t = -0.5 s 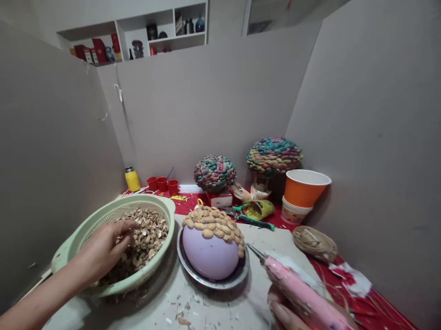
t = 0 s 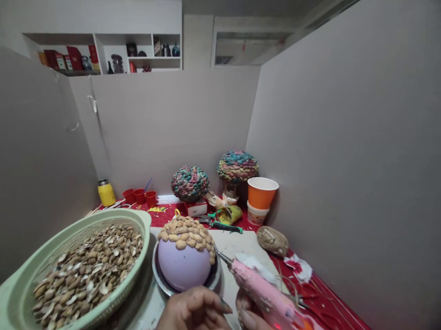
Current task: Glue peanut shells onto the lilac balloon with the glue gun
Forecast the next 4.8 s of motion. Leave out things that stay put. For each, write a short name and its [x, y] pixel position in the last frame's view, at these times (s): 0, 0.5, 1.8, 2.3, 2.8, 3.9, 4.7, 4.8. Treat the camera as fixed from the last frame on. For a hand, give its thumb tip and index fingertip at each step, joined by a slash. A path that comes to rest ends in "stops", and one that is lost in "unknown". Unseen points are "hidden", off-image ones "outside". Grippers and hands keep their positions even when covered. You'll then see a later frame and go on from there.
pink glue gun: hidden [268, 294] hidden [261, 310] [246, 326] stops
peanut shell: hidden [240, 311] [209, 274] [200, 276] [193, 277] stops

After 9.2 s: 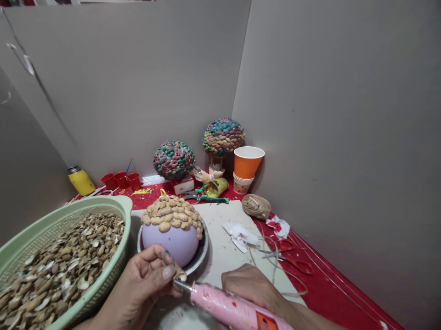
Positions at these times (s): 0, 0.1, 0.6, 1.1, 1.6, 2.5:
pink glue gun: [234, 310] [235, 311] [240, 316] [241, 321] [240, 316] [242, 307]
peanut shell: [181, 277] [181, 279] [181, 290] [179, 299] [177, 296] [177, 287]
left hand: [177, 267]/[172, 268] [177, 269]/[172, 269] [179, 280]/[175, 288] [176, 297]/[173, 282] [175, 293]/[172, 278] [173, 270]/[174, 289]
right hand: [224, 326]/[249, 313] [223, 325]/[249, 315] [239, 324]/[252, 312] [243, 323]/[252, 314] [239, 326]/[251, 312] [223, 329]/[251, 317]

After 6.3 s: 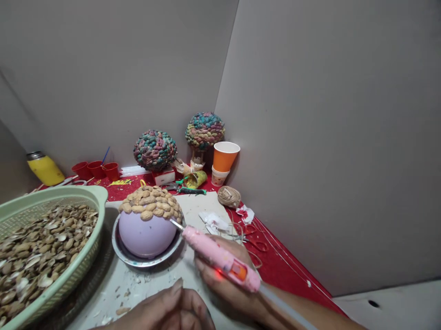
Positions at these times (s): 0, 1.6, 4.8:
pink glue gun: [219, 258] [211, 272] [219, 286]
left hand: [177, 273]/[207, 323] [180, 285]/[181, 275] [159, 261]/[141, 247]
right hand: [195, 262]/[209, 271] [188, 280]/[200, 284] [199, 303]/[225, 296]

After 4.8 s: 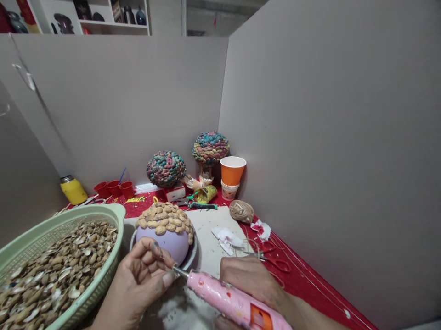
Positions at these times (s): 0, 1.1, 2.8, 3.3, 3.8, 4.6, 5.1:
pink glue gun: [232, 301] [234, 299] [230, 299] [233, 299] [233, 298] [232, 297] [234, 251]
peanut shell: [175, 269] [175, 270] [175, 269] [174, 269] [176, 267] [170, 263] [147, 265]
left hand: [174, 272]/[158, 259] [172, 271]/[156, 259] [173, 271]/[158, 259] [171, 271]/[157, 257] [172, 271]/[155, 258] [167, 259]/[153, 250] [146, 265]/[128, 240]
right hand: [213, 317]/[239, 312] [215, 305]/[244, 306] [217, 305]/[239, 315] [220, 310]/[245, 313] unknown

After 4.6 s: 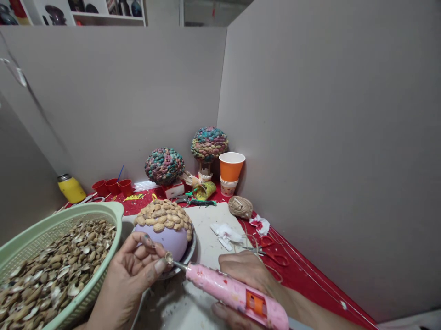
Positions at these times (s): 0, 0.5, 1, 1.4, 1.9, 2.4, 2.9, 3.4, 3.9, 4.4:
pink glue gun: [230, 291] [233, 246] [217, 243] [211, 225] stops
peanut shell: [169, 259] [145, 261] [87, 228] [139, 217] [148, 221] [149, 223] [146, 224] [145, 224] [152, 219] [152, 223]
left hand: [165, 256]/[151, 247] [143, 262]/[125, 237] [94, 218]/[71, 209] [138, 214]/[127, 208] [143, 224]/[146, 216] [142, 227]/[144, 222] [141, 226]/[142, 222] [141, 226]/[141, 223] [149, 220]/[151, 217] [147, 224]/[151, 223]
right hand: [213, 301]/[242, 301] [220, 245]/[236, 257] [228, 252]/[230, 244] [204, 223]/[208, 225] [177, 211]/[172, 211] [156, 225]/[153, 226] [152, 230]/[153, 229] [151, 229]/[151, 230] [158, 218]/[158, 220] [160, 222]/[157, 223]

